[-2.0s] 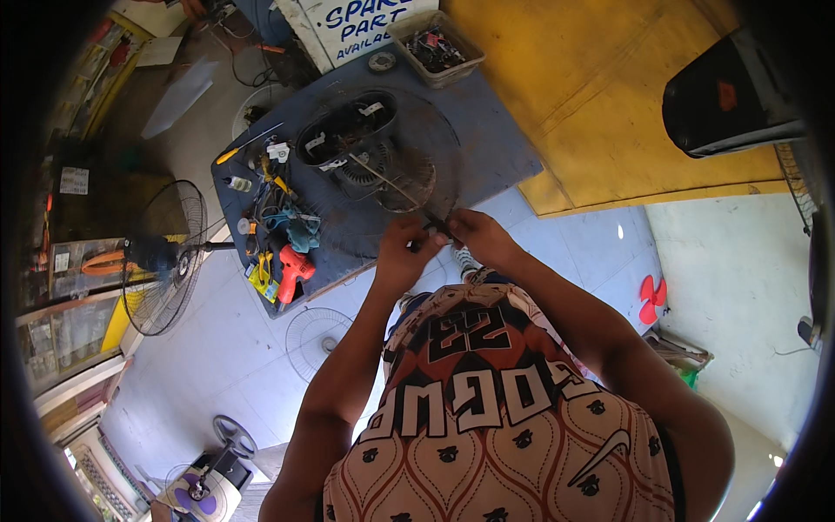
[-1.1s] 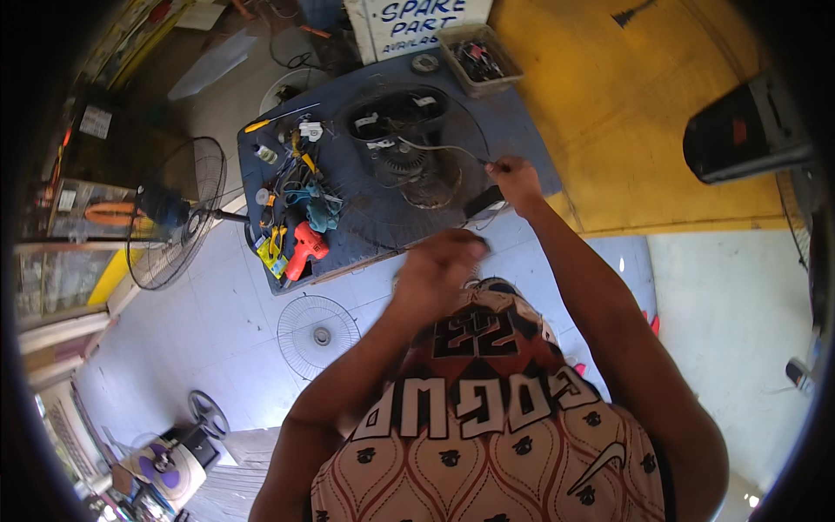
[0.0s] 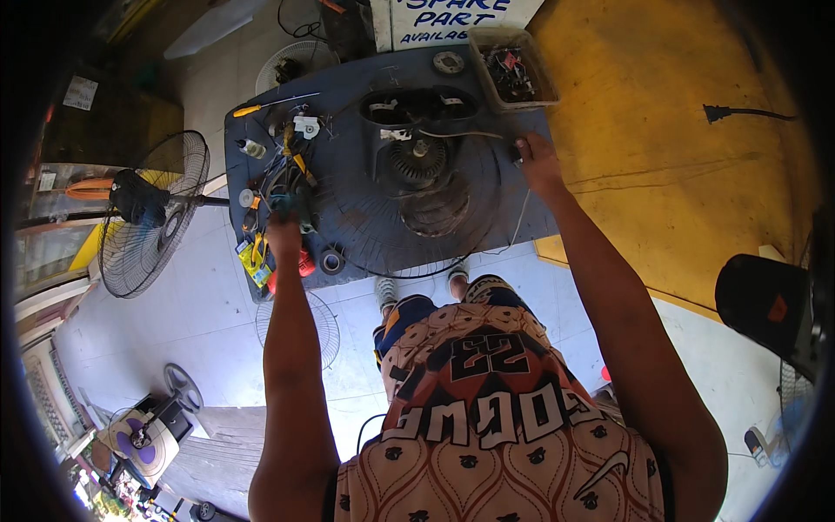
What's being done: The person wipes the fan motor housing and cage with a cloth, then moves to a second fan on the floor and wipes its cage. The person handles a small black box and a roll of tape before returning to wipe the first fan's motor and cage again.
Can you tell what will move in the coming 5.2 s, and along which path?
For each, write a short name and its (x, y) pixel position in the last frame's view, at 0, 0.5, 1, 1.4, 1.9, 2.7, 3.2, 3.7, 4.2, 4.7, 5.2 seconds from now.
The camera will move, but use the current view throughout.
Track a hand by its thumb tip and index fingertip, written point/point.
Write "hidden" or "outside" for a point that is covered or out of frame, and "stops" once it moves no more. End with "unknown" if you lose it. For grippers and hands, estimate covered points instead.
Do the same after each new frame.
black fan with motor housing and wire cage: (420, 157) (401, 134) (403, 134) (408, 153) (412, 153) (412, 153) (411, 156) (416, 152) (399, 154) stops
green cloth: (287, 209) (427, 160) (431, 158) (413, 228) (414, 232) (445, 225) (464, 225) (444, 182) (431, 162) (432, 179) (446, 156)
left hand: (295, 207)/(286, 208) (428, 175)/(403, 154) (431, 163)/(406, 149) (405, 230)/(399, 218) (397, 223)/(399, 207) (510, 271)/(510, 237) (395, 133)/(364, 107) (399, 138)/(364, 111) (374, 136)/(348, 110) (382, 133)/(353, 106) (372, 140)/(354, 121)
right hand: (518, 141)/(519, 140) (405, 102)/(416, 87) (418, 100)/(427, 87) (419, 104)/(433, 85) (424, 211)/(411, 208) (468, 247)/(447, 234) (444, 232)/(446, 212) (425, 134)/(420, 129) (412, 172)/(426, 152) (399, 144)/(410, 124) (417, 172)/(417, 172)

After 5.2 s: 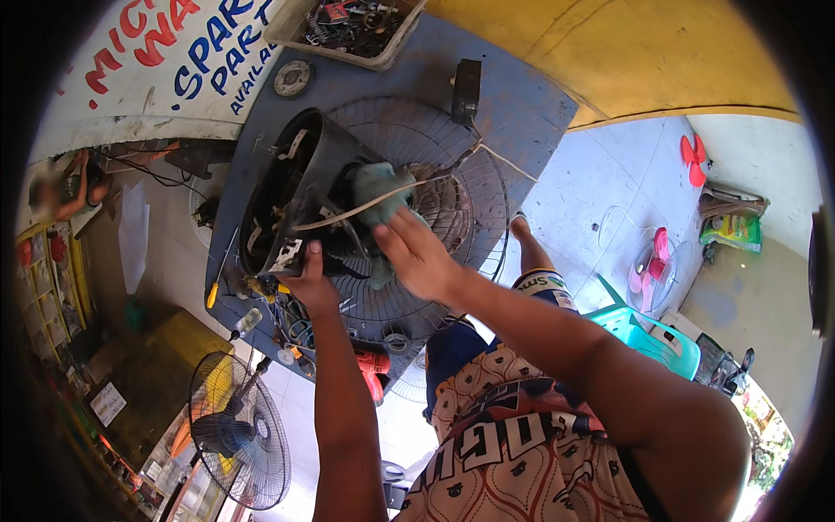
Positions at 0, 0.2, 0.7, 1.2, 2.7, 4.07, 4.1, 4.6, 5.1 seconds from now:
black fan with motor housing and wire cage: (342, 215) (338, 220) (332, 215) (331, 223) (351, 230) (350, 220) (353, 220) (362, 223) (347, 232)
green cloth: (381, 202) (387, 237) (378, 229) (400, 229) (423, 194) (480, 265) (467, 265) (452, 263) (467, 252)
left hand: (308, 243)/(280, 233) (302, 243)/(278, 233) (287, 252)/(263, 252) (288, 255)/(274, 250) (330, 270)/(309, 269) (323, 264)/(284, 272) (327, 265)/(286, 274) (443, 262)/(430, 252) (481, 282)/(476, 267)
right hand: (375, 239)/(376, 232) (333, 197)/(332, 193) (382, 265)/(380, 261) (398, 249)/(390, 243) (427, 185)/(434, 152) (496, 294)/(497, 269) (484, 298)/(485, 270) (500, 227)/(486, 247) (498, 221)/(485, 234)

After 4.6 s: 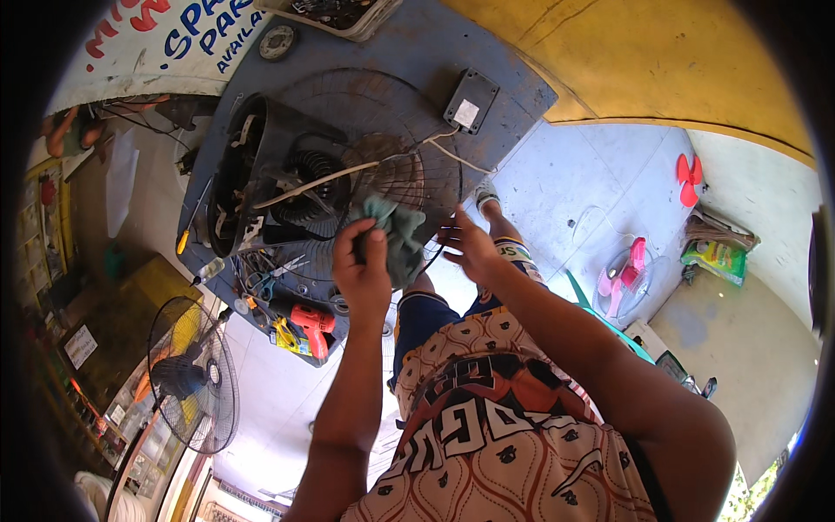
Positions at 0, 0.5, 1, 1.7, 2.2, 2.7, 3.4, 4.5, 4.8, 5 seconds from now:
black fan with motor housing and wire cage: (311, 185) (296, 192) (295, 183) (196, 191) (182, 216) (187, 212) (182, 218) (124, 260) (167, 291) (194, 262)
green cloth: (391, 232) (417, 224) (403, 227) (317, 264) (302, 183) (310, 167) (324, 207) (73, 103) (278, 31) (200, 60)
left hand: (382, 230)/(372, 219) (427, 256)/(423, 240) (436, 246)/(425, 240) (314, 289)/(288, 288) (295, 246)/(289, 229) (310, 193)/(315, 181) (310, 236)/(317, 216) (220, 335)/(166, 40) outside (150, 68)/(212, 39)
right hand: (456, 205)/(442, 223) (453, 198)/(438, 210) (478, 185)/(465, 206) (422, 125)/(373, 150) (466, 124)/(398, 128) (447, 134)/(430, 98) (491, 123)/(440, 95) (287, 215)/(280, 114) (239, 282)/(223, 154) (167, 271)/(193, 135)

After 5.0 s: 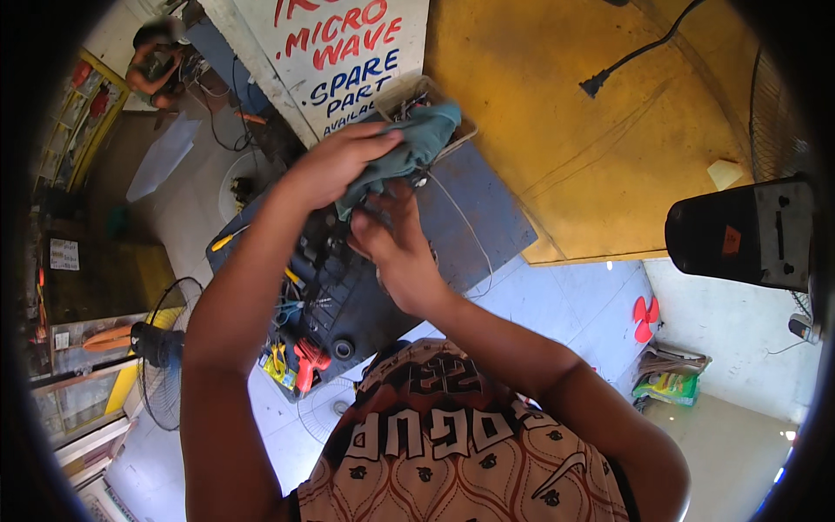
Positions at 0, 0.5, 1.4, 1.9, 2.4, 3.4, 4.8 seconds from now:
black fan with motor housing and wire cage: (333, 235) (311, 208) (352, 237) (372, 227) (368, 229) (355, 229) (351, 231)
green cloth: (407, 147) (277, 277) (311, 118) (307, 238) (382, 334) (387, 296) (362, 300)
left hand: (392, 133)/(409, 139) (305, 299)/(285, 276) (297, 130)/(304, 100) (338, 219)/(319, 207) (359, 357)/(360, 338) (359, 290)/(365, 275) (368, 305)/(365, 299)
right hand: (360, 220)/(386, 176) (353, 169)/(365, 144) (488, 235)/(462, 222) (489, 216)/(468, 217) (496, 208)/(478, 203) (479, 216)/(460, 214) (462, 254)/(437, 232)

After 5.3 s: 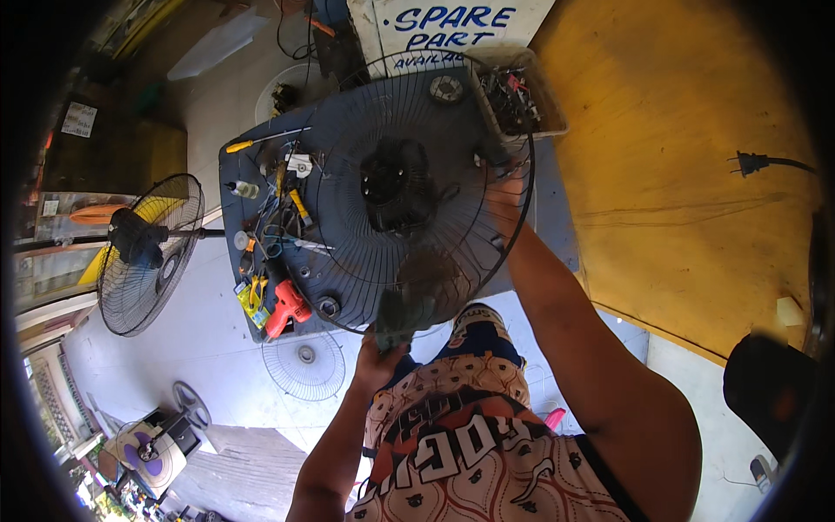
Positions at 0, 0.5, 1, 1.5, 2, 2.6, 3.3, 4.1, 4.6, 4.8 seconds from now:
green cloth: (402, 313) (479, 261) (490, 233) (478, 225) (392, 273) stops
small black control box with dial: (493, 157) (504, 284) (510, 294) (500, 279) (509, 300) (490, 313) (473, 315) (470, 319) (494, 322) (492, 321)
left hand: (404, 346)/(406, 334) (502, 286)/(495, 271) (512, 247)/(506, 251) (477, 241)/(465, 236) (455, 307)/(434, 273) (472, 313)/(467, 272) (436, 301)/(465, 298) (468, 338)/(452, 291) (485, 359)/(463, 299) (482, 354)/(464, 297)
right hand: (480, 163)/(497, 159) (514, 245)/(498, 239) (522, 237)/(490, 248) (517, 236)/(483, 251) (529, 255)/(499, 260) (488, 287)/(490, 265) (478, 308)/(488, 277) (489, 297)/(484, 277) (546, 284)/(486, 259) (544, 282)/(486, 258)

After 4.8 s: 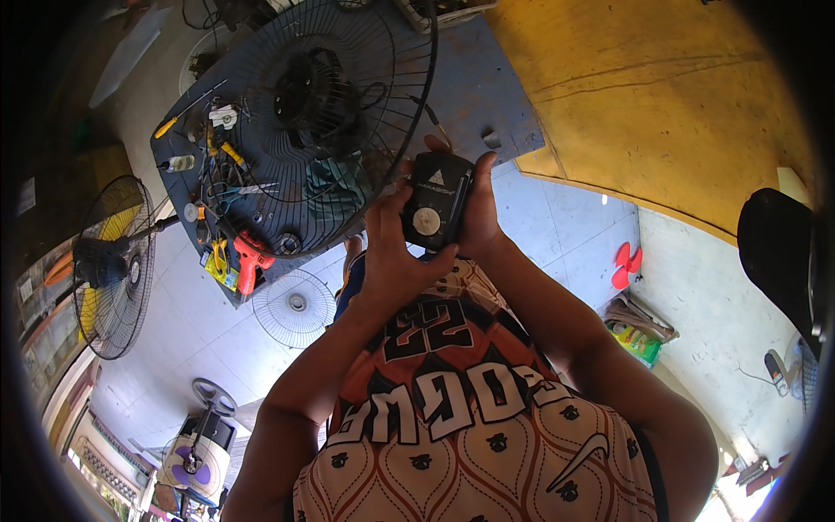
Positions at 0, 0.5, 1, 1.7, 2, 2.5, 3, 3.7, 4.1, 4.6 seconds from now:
green cloth: (335, 188) (332, 182) (431, 205) (413, 210) (366, 204) (424, 206) (394, 175) (387, 160) stops
small black control box with dial: (436, 200) (459, 191) (442, 165) (430, 181) (422, 183) (442, 153) (415, 189) (474, 123) (476, 138) (476, 138)
left hand: (446, 246)/(406, 185) (378, 213)/(367, 191) (432, 218)/(428, 201) (399, 163)/(393, 163) (399, 180)/(377, 155) (412, 189)/(407, 183) (378, 145)/(369, 132) (346, 351)/(339, 349) (319, 337)/(320, 336) (282, 376)/(285, 373)
right hand: (499, 153)/(427, 141) (485, 157)/(449, 157) (444, 155)/(422, 164) (418, 169)/(407, 171) (435, 147)/(411, 147) (423, 151)/(442, 133) (419, 163)/(419, 144) (475, 98)/(485, 90) (517, 178)/(535, 163) (449, 269)/(453, 252)

